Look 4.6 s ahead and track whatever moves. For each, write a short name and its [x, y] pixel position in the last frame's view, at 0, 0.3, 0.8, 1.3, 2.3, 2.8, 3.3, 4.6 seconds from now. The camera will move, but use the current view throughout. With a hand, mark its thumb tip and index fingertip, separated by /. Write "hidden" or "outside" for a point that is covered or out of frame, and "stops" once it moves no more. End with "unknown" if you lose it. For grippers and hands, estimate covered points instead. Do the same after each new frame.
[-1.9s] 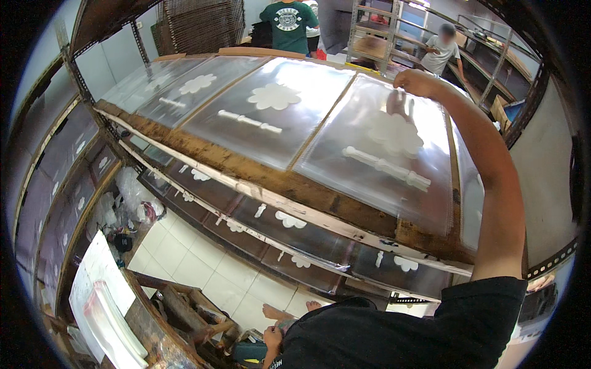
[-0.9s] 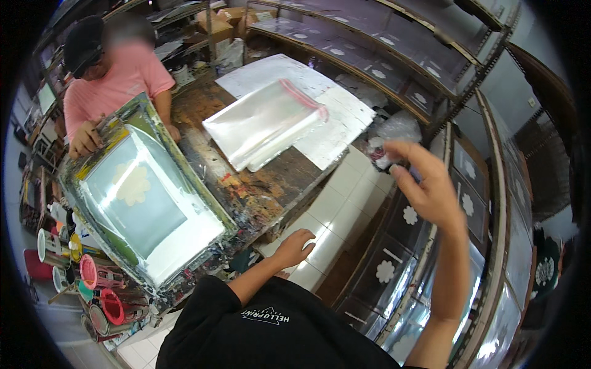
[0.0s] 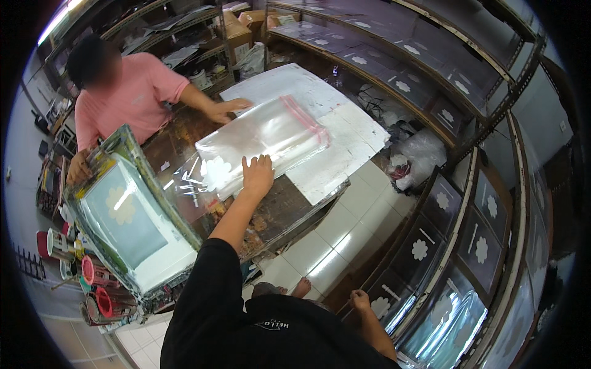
clear plastic bag with white flower print: [220, 173] [254, 182] [323, 268] outside hidden hidden hidden hidden
left hand: [272, 173]/[267, 155] [302, 201]/[304, 184] [322, 314]/[342, 307] outside [262, 329]/[262, 324] [266, 335]/[266, 330] [263, 333]/[263, 327] [292, 332]/[296, 326]
right hand: [350, 293]/[350, 294] [347, 270]/[346, 265] [358, 294]/[360, 282] outside unknown

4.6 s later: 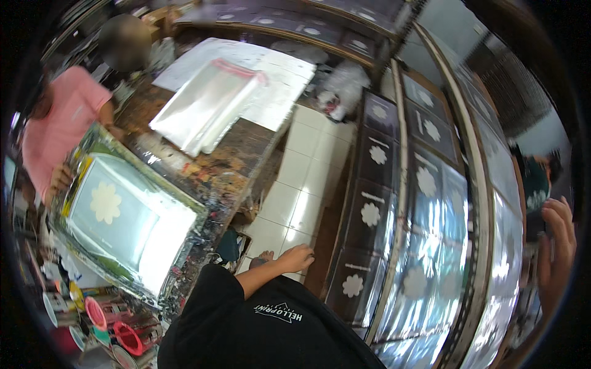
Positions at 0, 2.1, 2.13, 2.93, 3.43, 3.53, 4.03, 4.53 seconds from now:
clear plastic bag with white flower print: hidden [290, 185] [294, 192] [410, 321] [417, 364] stops
left hand: [313, 260]/[312, 254] [321, 226]/[330, 208] [321, 237]/[331, 218] [284, 288]/[288, 278] [243, 327]/[241, 322] [242, 327]/[240, 322] [249, 320]/[247, 314] [240, 321]/[239, 316]
right hand: [542, 215]/[539, 193] [340, 192]/[336, 187] [340, 202]/[337, 196] [433, 365]/[442, 359] outside stops

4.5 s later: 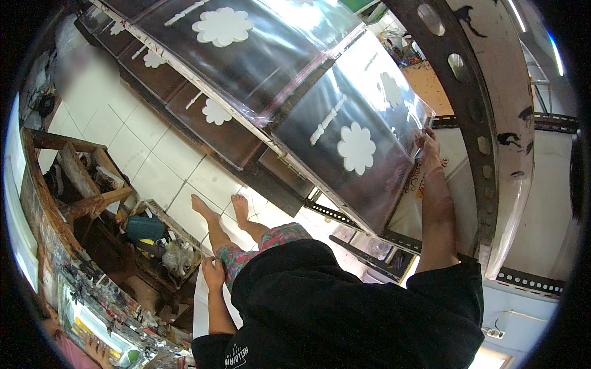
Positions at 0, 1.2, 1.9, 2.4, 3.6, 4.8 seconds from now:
clear plastic bag with white flower print: hidden hidden hidden [39, 275] [70, 119] [357, 146]
left hand: [217, 261]/[213, 258] [216, 253]/[213, 251] [107, 205]/[101, 198] unknown
right hand: [422, 135]/[425, 127] [412, 134]/[413, 131] [241, 22]/[237, 16] [110, 166]/[109, 165] [98, 87]/[95, 81] [399, 195]/[401, 188]

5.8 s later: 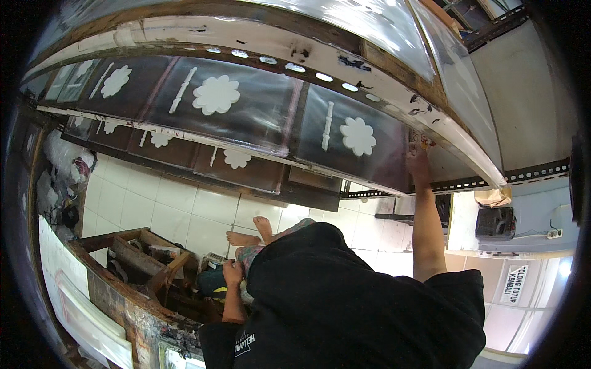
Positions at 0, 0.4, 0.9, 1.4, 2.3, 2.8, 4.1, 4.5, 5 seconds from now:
clear plastic bag with white flower print: hidden hidden hidden hidden hidden [121, 351] [122, 137] [245, 34] [281, 39]
left hand: [236, 261]/[233, 261] [233, 260]/[230, 259] [234, 258]/[230, 257] [216, 256]/[211, 254] [128, 283]/[120, 287] [97, 309]/[86, 323] [132, 233]/[119, 224] [168, 249]/[165, 247] [218, 258]/[217, 258]
right hand: [409, 152]/[410, 145] [402, 154]/[399, 149] [396, 134]/[394, 127] [260, 84]/[254, 76] [129, 217]/[126, 217] [139, 210]/[136, 210] [153, 62]/[147, 53] [302, 30]/[297, 22] [333, 48]/[331, 40]

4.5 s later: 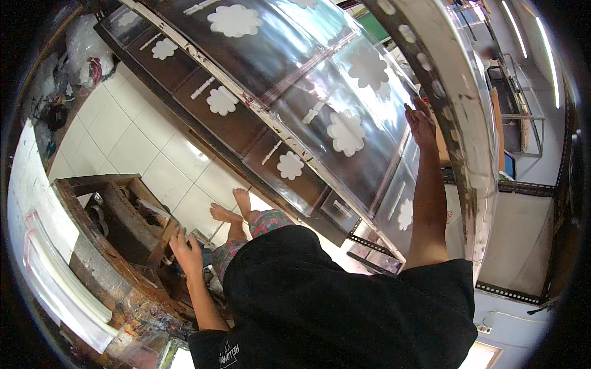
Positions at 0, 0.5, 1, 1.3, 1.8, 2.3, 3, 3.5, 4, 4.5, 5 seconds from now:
clear plastic bag with white flower print: [369, 70] [382, 87] [381, 87] [377, 84] [380, 87] [382, 87] [388, 87] [387, 88] hidden hidden hidden
left hand: [190, 235]/[183, 229] [228, 253]/[224, 251] [223, 251]/[219, 248] [228, 253]/[225, 250] [227, 251]/[223, 248] [230, 253]/[227, 252] [248, 251]/[245, 251] [244, 247]/[239, 247] [231, 235]/[225, 232] [108, 288]/[92, 294] [68, 274]/[59, 267]
right hand: [418, 109]/[417, 98] [418, 128]/[420, 120] [415, 132]/[418, 125] [409, 129]/[413, 125] [401, 133]/[402, 128] [412, 120]/[413, 115] [398, 67]/[396, 73] [399, 72]/[395, 75] [399, 120]/[399, 111] [390, 105]/[393, 100] [378, 108]/[380, 103]

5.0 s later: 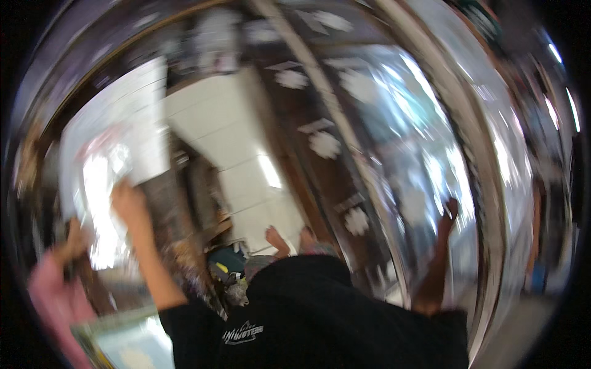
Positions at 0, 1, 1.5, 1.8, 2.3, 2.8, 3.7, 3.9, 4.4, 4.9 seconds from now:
clear plastic bag with white flower print: [106, 189] [296, 183] [413, 185] [409, 201] [407, 202] [407, 202] [406, 206] [409, 203] [415, 187] hidden
left hand: [129, 189]/[125, 177] [318, 245]/[341, 231] [302, 226]/[306, 206] [289, 225]/[292, 211] [274, 236]/[274, 225] [273, 238]/[274, 227] [267, 244]/[266, 235] [268, 243]/[267, 234] [273, 239]/[271, 232] [255, 220]/[248, 208]
right hand: [443, 195]/[445, 191] [364, 184]/[350, 172] [435, 245]/[440, 237] [429, 255]/[434, 247] [427, 256]/[431, 249] [430, 249]/[439, 240] [442, 235]/[444, 232] [443, 235]/[445, 230] [442, 224]/[443, 225] [448, 203]/[450, 197]

